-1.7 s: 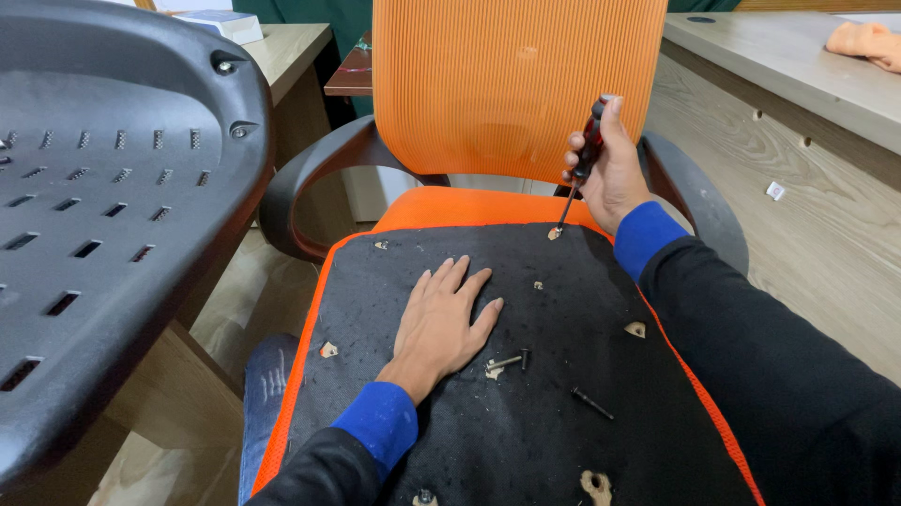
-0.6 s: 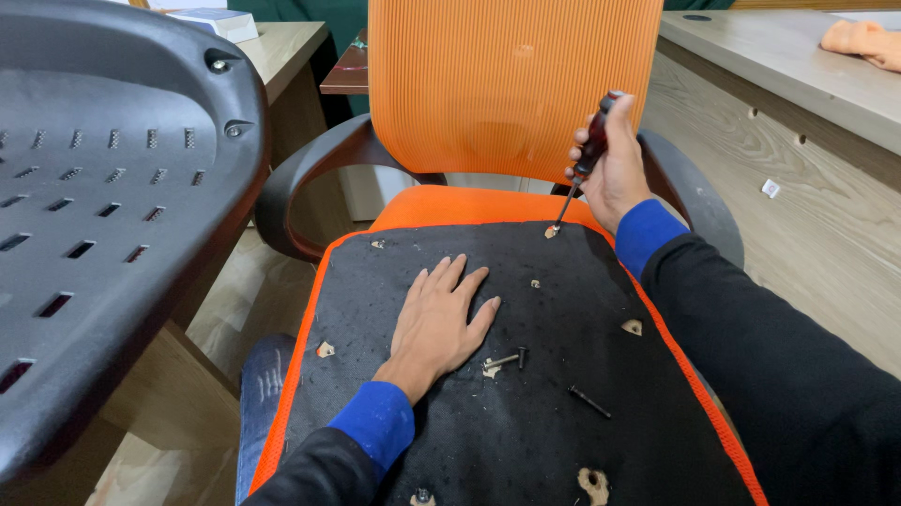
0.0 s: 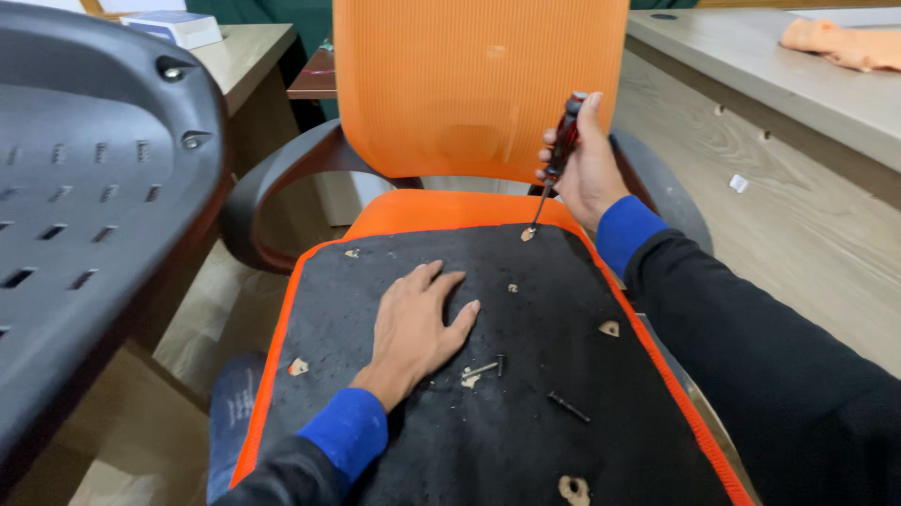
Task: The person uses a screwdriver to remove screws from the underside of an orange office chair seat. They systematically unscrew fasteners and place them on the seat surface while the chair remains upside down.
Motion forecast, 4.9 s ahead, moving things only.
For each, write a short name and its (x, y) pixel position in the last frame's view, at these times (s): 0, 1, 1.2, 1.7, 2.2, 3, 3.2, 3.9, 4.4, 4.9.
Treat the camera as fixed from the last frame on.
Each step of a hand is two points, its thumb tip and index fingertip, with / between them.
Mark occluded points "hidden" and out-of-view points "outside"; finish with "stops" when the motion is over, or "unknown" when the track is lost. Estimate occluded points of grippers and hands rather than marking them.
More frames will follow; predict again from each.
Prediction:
left hand: (477, 305)/(458, 272) (554, 275)/(531, 216) (553, 274)/(531, 217) (554, 272)/(539, 231) stops

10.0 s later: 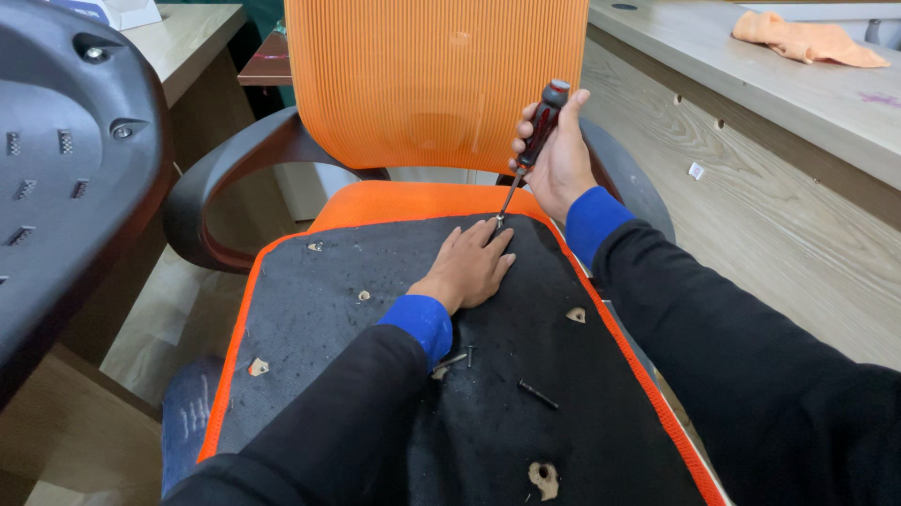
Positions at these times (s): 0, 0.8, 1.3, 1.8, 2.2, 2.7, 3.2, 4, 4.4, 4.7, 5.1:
left hand: (512, 257)/(507, 229) (528, 265)/(499, 225) stops
right hand: (591, 87)/(534, 114) (595, 84)/(542, 110) (581, 79)/(530, 109) (585, 82)/(536, 108) (583, 83)/(535, 109) (587, 82)/(534, 112) (575, 79)/(531, 111) stops

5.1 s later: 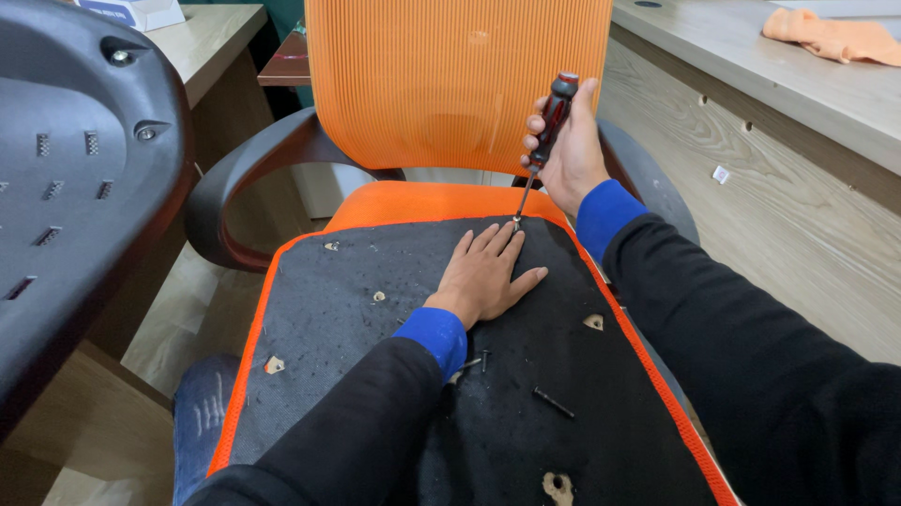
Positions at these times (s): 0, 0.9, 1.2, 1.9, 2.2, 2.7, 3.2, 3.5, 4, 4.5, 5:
red and black screwdriver: (545, 142) (546, 142) (541, 143) (549, 143) (544, 142) (542, 143) (545, 142) (542, 142) (551, 144) (572, 130) (537, 213)
right hand: (597, 79)/(545, 109) (592, 77)/(543, 111) (589, 81)/(545, 110) (601, 82)/(550, 111) (597, 80)/(545, 110) (594, 76)/(542, 111) (592, 76)/(546, 106) (594, 77)/(547, 108) (606, 81)/(552, 112) (541, 125)/(553, 150) (510, 218)/(530, 216)

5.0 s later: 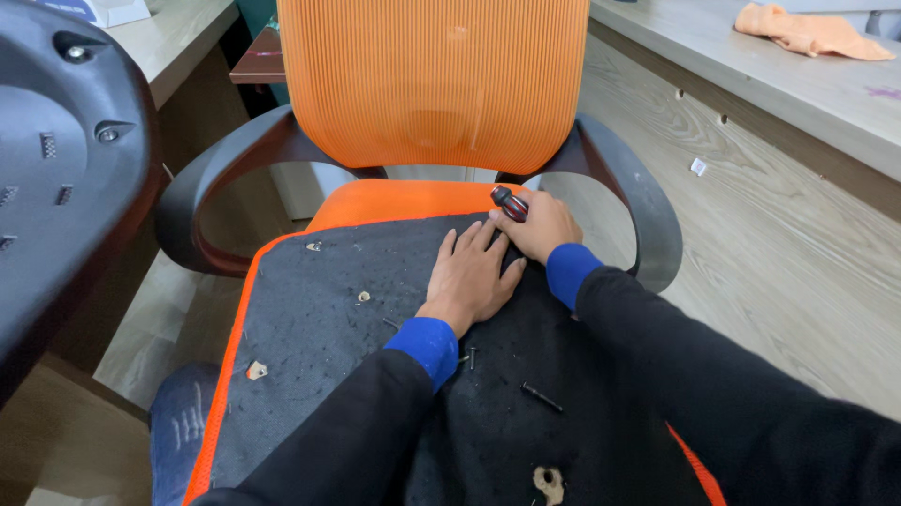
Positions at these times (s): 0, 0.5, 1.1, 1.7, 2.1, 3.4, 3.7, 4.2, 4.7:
red and black screwdriver: (520, 211) (519, 216) (521, 215) (519, 215) (520, 214) (505, 249) stops

